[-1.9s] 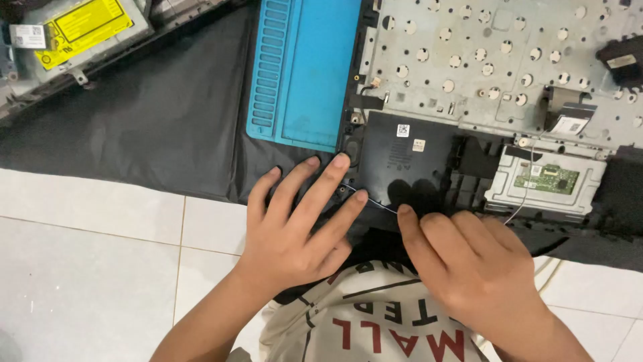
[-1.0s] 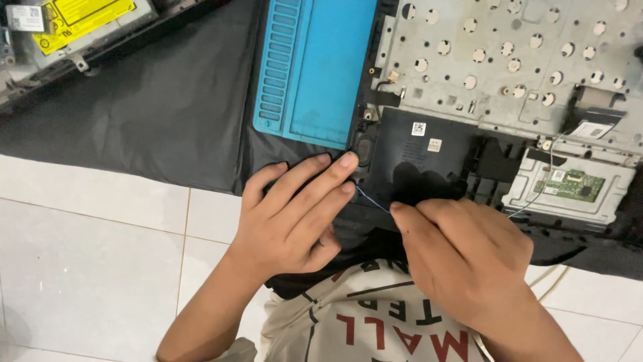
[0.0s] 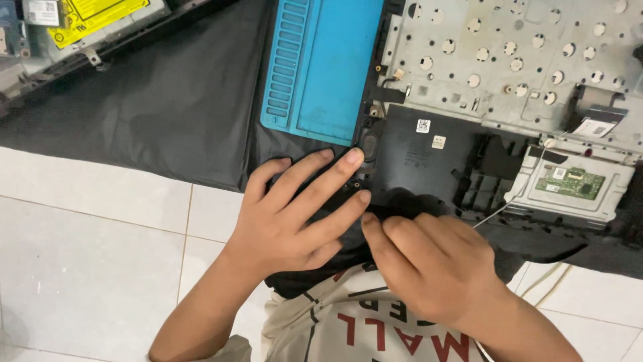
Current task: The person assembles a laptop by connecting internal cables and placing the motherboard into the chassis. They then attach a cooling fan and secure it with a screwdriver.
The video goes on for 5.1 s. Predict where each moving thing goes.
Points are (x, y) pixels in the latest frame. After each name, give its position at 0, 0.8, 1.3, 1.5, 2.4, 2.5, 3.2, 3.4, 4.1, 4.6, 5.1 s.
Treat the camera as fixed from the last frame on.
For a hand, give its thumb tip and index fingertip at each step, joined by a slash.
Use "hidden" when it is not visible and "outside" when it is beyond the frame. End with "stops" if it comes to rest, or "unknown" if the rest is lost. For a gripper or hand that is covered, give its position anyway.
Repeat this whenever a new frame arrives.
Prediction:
small black laptop speaker: (640, 58) (640, 58) (640, 58) (640, 58) (640, 58) (640, 58) outside outside outside outside outside
thin blue and white speaker wire: (486, 218) (381, 184) (399, 200) (411, 202) (438, 192) (439, 196) (446, 215) (447, 217) (449, 211) (453, 214) (454, 219)
left hand: (337, 220)/(360, 194) (344, 207)/(348, 198) (363, 216)/(388, 193) (362, 220)/(392, 192) (369, 236)/(411, 196) (377, 237)/(415, 198) (395, 239)/(430, 203) (401, 239)/(436, 205) (400, 239)/(434, 208) (408, 238)/(441, 211) (417, 234)/(435, 212)
right hand: (384, 241)/(372, 218) (398, 183)/(405, 178) (428, 216)/(413, 204) (443, 218)/(433, 208) (456, 196)/(460, 194) (456, 202)/(458, 198) (466, 240)/(457, 225) (470, 242)/(460, 225) (476, 235)/(470, 216) (480, 244)/(470, 224) (483, 243)/(480, 231)

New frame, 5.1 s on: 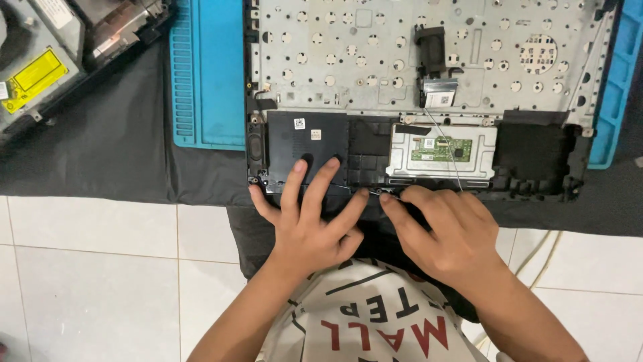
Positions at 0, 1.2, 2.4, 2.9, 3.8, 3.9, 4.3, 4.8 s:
small black laptop speaker: (431, 48) (416, 54) (413, 68) (411, 79) (401, 90) (403, 96) stops
thin blue and white speaker wire: (376, 194) (381, 188) (397, 190) (403, 189) (423, 189) (427, 191) (428, 189) (438, 188)
left hand: (353, 214)/(364, 191) (357, 211)/(369, 191) (378, 211)/(386, 197) (375, 218)/(387, 195) (381, 222)/(401, 193) (383, 220)/(403, 193) (391, 222)/(408, 194) (407, 224)/(421, 193)
right hand: (401, 211)/(387, 199) (401, 209)/(393, 189) (422, 204)/(409, 187) (418, 188)/(427, 181) (446, 181)/(461, 174) (460, 188)/(469, 179) (454, 191)/(457, 189) (460, 194)/(466, 190)

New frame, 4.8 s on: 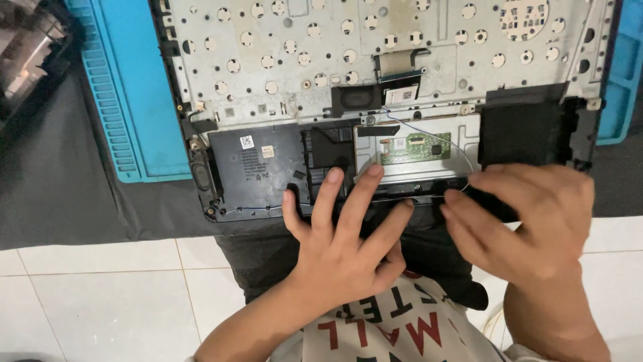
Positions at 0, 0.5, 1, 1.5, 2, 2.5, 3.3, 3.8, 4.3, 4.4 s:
small black laptop speaker: (356, 99) (356, 99) (356, 99) (382, 47) (615, 116) (587, 112) (585, 127) (580, 130) (603, 132) (603, 132)
thin blue and white speaker wire: (422, 196) (426, 207) (422, 200) (423, 204) (429, 200) (428, 200) (427, 199) (426, 199) (439, 201) (438, 200)
left hand: (391, 238)/(403, 204) (393, 228)/(403, 209) (385, 225)/(398, 207) (388, 226)/(401, 207) (393, 223)/(398, 201) (392, 222)/(398, 202) (393, 219)/(398, 201) stops
right hand: (449, 203)/(454, 200) (399, 121)/(390, 65) (425, 91)/(414, 51) (384, 101)/(395, 37) (598, 142)/outside (573, 133)/(626, 90) (590, 160)/(617, 110) (601, 149)/(598, 112) (466, 230)/(485, 218) (464, 223)/(476, 213)

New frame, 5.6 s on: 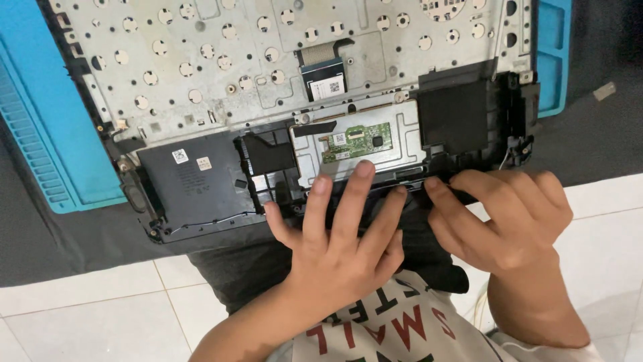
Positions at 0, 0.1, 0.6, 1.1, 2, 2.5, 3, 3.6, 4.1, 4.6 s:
thin blue and white speaker wire: (410, 184) (411, 184) (409, 187) (419, 183) (380, 189) (381, 190) (414, 183) stops
left hand: (390, 230)/(393, 196) (397, 232)/(396, 190) (402, 228)/(395, 190) (403, 237)/(411, 193) (425, 222)/(435, 181) (422, 220)/(436, 180) (422, 217)/(438, 182) (435, 237)/(446, 185) (433, 235)/(445, 185) (424, 220)/(443, 181)
right hand: (439, 188)/(432, 182) (437, 188)/(433, 184) (430, 186)/(446, 182) (461, 183)/(478, 185) (475, 168)/(477, 176) (481, 171)/(481, 173) (476, 181)/(471, 181) (467, 177)/(473, 175) (467, 178)/(472, 180) (462, 187)/(467, 183)

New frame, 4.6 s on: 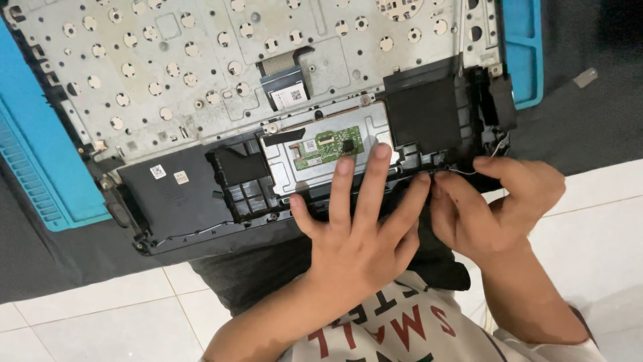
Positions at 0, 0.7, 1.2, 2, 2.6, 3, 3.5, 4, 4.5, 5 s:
small black laptop speaker: (501, 101) (501, 101) (501, 101) (487, 116) (486, 120) (466, 115) (495, 114) (494, 115) (500, 115) (503, 118)
thin blue and white speaker wire: (394, 181) (411, 182) (352, 202) (325, 206) stops
left hand: (405, 218)/(418, 179) (420, 229)/(438, 191) (428, 222)/(453, 179) (452, 216)/(463, 182) (444, 207)/(458, 180) (443, 205)/(454, 181) (439, 210)/(466, 172) (465, 216)/(474, 171) (458, 222)/(465, 179) (458, 214)/(465, 175)
right hand: (440, 183)/(443, 180) (494, 171)/(487, 168) (484, 178)/(478, 171) (501, 158)/(499, 119) (506, 160)/(508, 128) (500, 150)/(490, 120) (496, 141)/(509, 97) (495, 142)/(500, 103) (507, 142)/(513, 91) (503, 149)/(506, 87)

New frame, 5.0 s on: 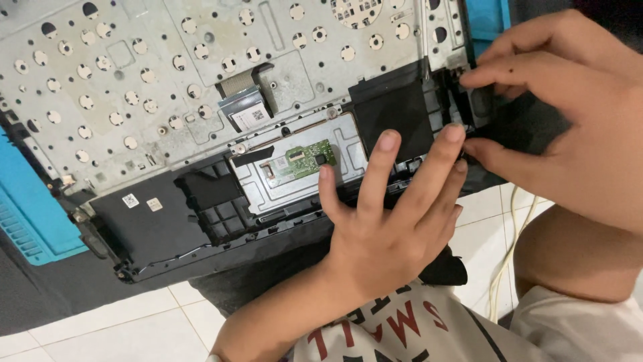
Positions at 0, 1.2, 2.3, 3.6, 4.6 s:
small black laptop speaker: (479, 104) (467, 101) (463, 95) hidden (597, 53)
thin blue and white speaker wire: (306, 211) (309, 212) (311, 209) (326, 209) (247, 295)
left hand: (438, 207)/(442, 167) (434, 202)/(451, 164) (452, 211)/(456, 156) (474, 209)/(523, 160) (161, 305)/(107, 272)
right hand: (477, 137)/(472, 74) (485, 127)/(487, 82) (471, 119)/(476, 65) (543, 98)/(553, 59) (580, 78)/(601, 57)

